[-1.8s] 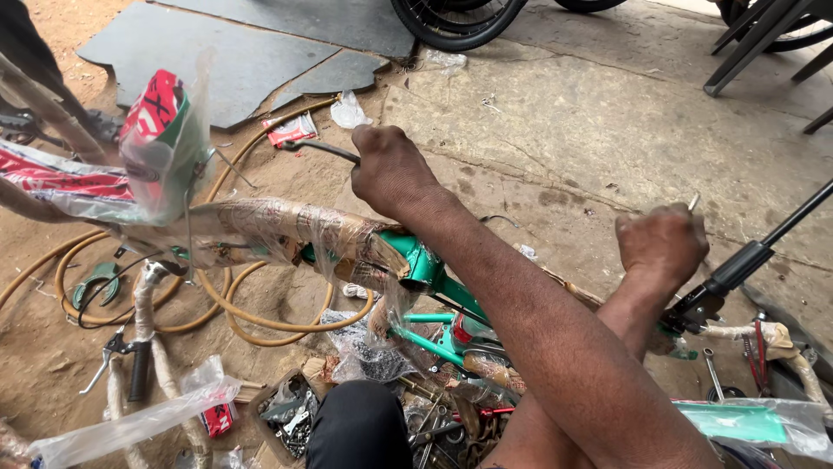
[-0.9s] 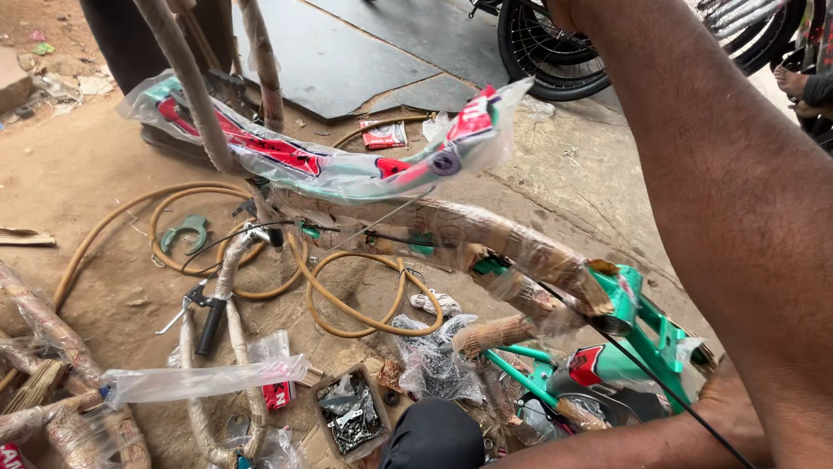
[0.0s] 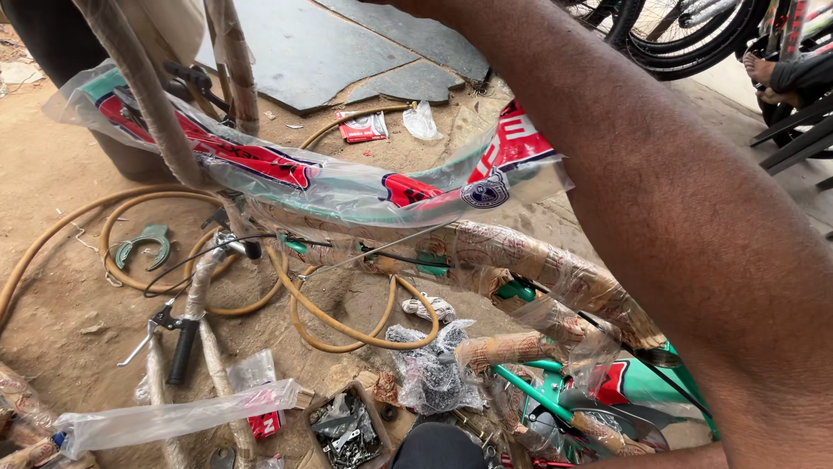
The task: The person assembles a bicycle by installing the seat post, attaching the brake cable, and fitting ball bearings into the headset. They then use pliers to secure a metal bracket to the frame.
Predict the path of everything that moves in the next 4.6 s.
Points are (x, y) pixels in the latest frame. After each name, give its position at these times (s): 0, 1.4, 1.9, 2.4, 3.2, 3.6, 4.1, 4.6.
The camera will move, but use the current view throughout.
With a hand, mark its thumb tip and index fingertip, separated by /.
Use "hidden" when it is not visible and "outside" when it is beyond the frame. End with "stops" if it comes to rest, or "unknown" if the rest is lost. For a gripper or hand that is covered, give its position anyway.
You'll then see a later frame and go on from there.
green bicycle frame in wrapping: (612, 319) (637, 322) stops
dark offset ring spanner: hidden (785, 441) (794, 452) (792, 454) (772, 449) (742, 437) (733, 432) (733, 431)
left hand: outside/(815, 443) (734, 344)/(710, 337) (755, 370)/(730, 362) (744, 379)/(741, 366) (767, 376)/(738, 373) (751, 353)/(724, 353) (749, 369)/(728, 355) (739, 371)/(719, 362)
right hand: (430, 42)/(436, 49) (781, 446)/(792, 445) (807, 453)/(825, 456) (783, 462)/outside (750, 442)/(771, 452) (738, 398)/(727, 387) (722, 392)/(714, 378) (727, 394)/(717, 381)

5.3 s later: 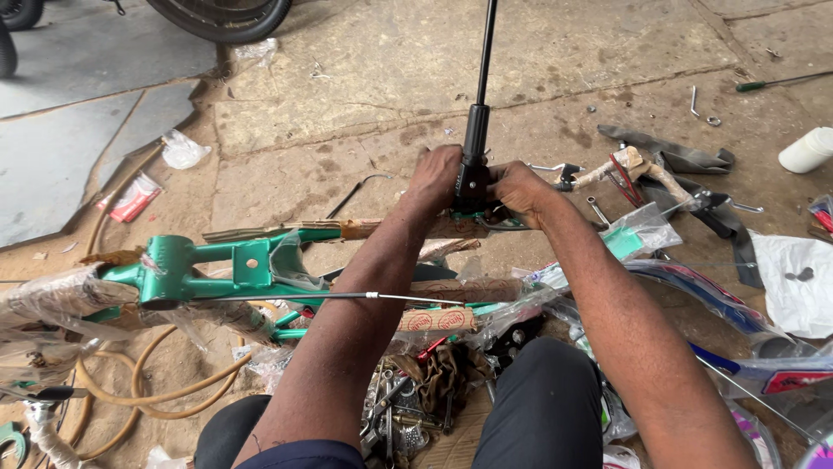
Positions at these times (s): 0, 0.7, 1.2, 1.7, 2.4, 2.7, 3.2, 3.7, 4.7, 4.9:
dark offset ring spanner: (508, 227) (509, 226) (511, 225) (513, 228) (554, 228) (530, 229) (495, 264) (532, 230) (528, 233) (525, 234)
left hand: (473, 167)/(468, 169) (478, 163)/(472, 164) (484, 156)/(478, 162) (479, 168)/(467, 171) (492, 175)/(472, 177) (490, 185)/(470, 188) (483, 184)/(472, 184) (488, 187)/(475, 189) stops
right hand: (474, 193)/(470, 191) (471, 196)/(466, 192) (479, 196)/(471, 192) (477, 195)/(474, 195) (494, 204)/(502, 202) (523, 246)/(555, 237) (487, 268)/(497, 268) (534, 243)/(568, 232) (529, 234)/(565, 231) (524, 237)/(553, 234)

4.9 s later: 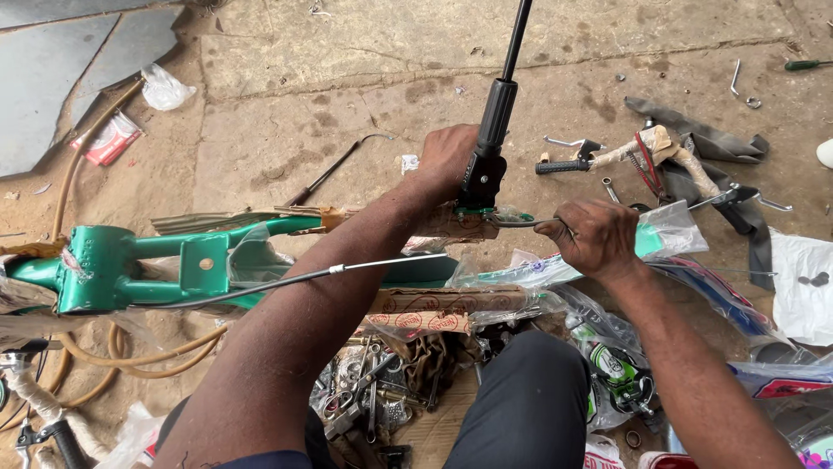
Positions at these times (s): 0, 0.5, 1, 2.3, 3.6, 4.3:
green bicycle frame in wrapping: (98, 270) (98, 270) (98, 270) (98, 270) (242, 202) (271, 203)
dark offset ring spanner: (534, 224) (539, 223) (541, 300) hidden hidden hidden
silver spanner: hidden (500, 131) (469, 40) hidden hidden hidden
left hand: (494, 171)/(481, 163) (491, 164)/(477, 158) (474, 54)/(467, 67) (380, 373)/(378, 357) (321, 212)/(316, 225) (317, 286)/(296, 288)
right hand: (532, 229)/(565, 226) (521, 223)/(538, 223) (506, 292)/(500, 292) (399, 345)/(403, 335) (478, 216)/(470, 232) (430, 290)/(437, 286)

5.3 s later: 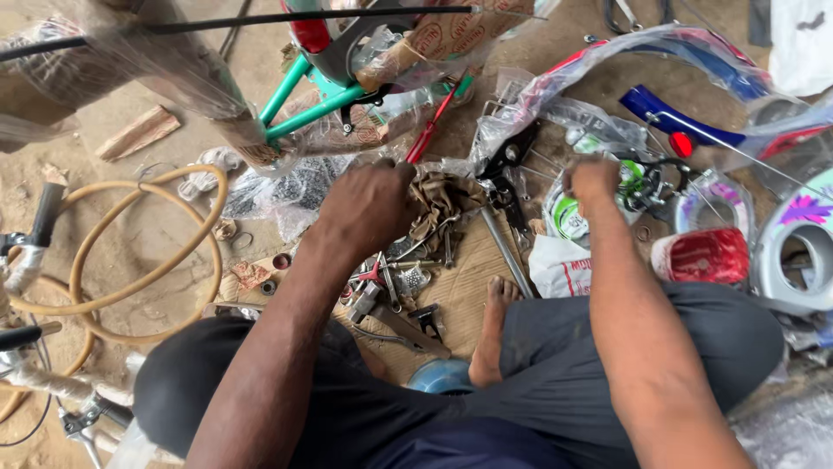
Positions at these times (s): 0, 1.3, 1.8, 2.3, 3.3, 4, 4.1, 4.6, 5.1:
large metal scissors: (510, 208) (510, 208) (510, 208) (498, 194) (475, 165) (457, 204) (448, 207) (445, 206) (446, 215)
small clear packet of ball bearings: (411, 280) (411, 280) (410, 230) (372, 170) (356, 167) (354, 175) (354, 177) (374, 164) (384, 155)
left hand: (416, 204)/(402, 186) (343, 217)/(326, 200) (364, 228)/(353, 196) (394, 198)/(375, 184) (368, 151)/(371, 161) (368, 166)/(373, 167) (367, 167)/(368, 170) (376, 166)/(378, 148) (376, 144)/(386, 138)
right hand: (565, 153)/(559, 151) (418, 272)/(431, 262) (415, 218)/(418, 212) (398, 202)/(398, 197) (452, 158)/(438, 165) (446, 232)/(444, 215) (431, 233)/(430, 218) (458, 215)/(451, 194) (433, 259)/(440, 183)

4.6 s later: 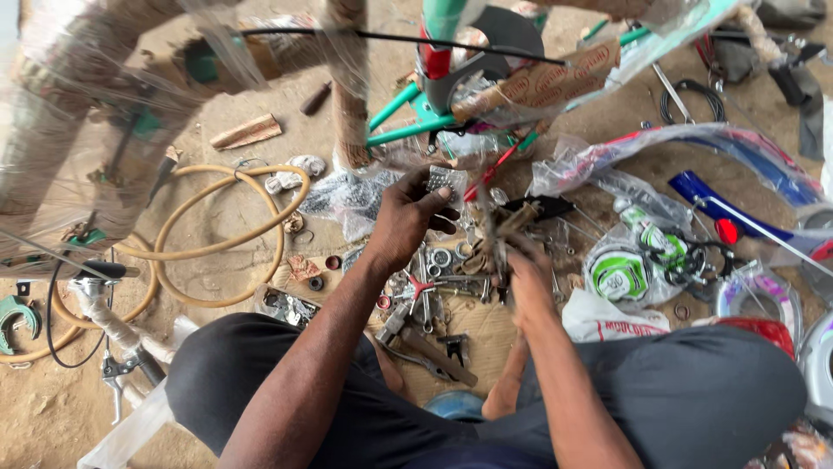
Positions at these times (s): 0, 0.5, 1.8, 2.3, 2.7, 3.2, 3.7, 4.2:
small clear packet of ball bearings: (446, 182) (462, 173) (463, 190) (460, 190) (466, 199) (472, 206) (474, 222) (486, 226)
left hand: (445, 188)/(447, 175) (453, 166)/(459, 165) (463, 191)/(465, 192) (461, 187)/(460, 193) (470, 194)/(469, 199) (476, 196)/(462, 212) (472, 227)/(471, 222) (481, 227)/(482, 212)
right hand: (504, 250)/(500, 231) (475, 283)/(493, 219) (500, 289)/(496, 226) (476, 301)/(497, 223) (493, 294)/(494, 225) (464, 266)/(490, 254) (506, 191)/(473, 193) (507, 196)/(488, 188)

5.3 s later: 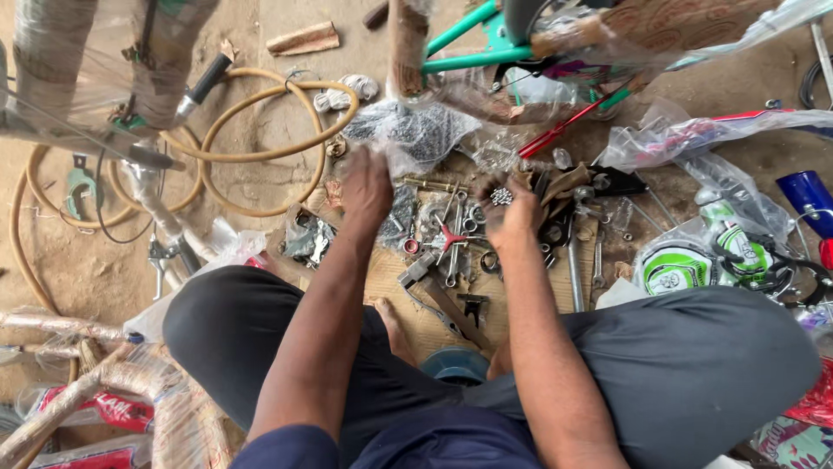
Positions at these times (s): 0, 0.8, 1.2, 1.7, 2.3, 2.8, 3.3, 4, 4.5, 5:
small round bearing cup: (411, 246) (431, 218) (440, 204) (476, 184) (477, 187) (483, 190) (480, 191) stops
left hand: (378, 152)/(377, 161) (429, 237)/(427, 239) (453, 191)/(460, 188) (463, 161)/(480, 167) (478, 176)/(479, 184) (480, 175)/(482, 185) (478, 177)/(483, 185) (471, 169)/(475, 186) stops
right hand: (507, 169)/(497, 164) (502, 183)/(495, 178) (518, 182)/(510, 172) (518, 204)/(515, 183) (494, 190)/(495, 177) (498, 192)/(502, 179) (490, 190)/(499, 181) (494, 192)/(498, 181) (487, 194)/(495, 180) (478, 192)/(489, 183)

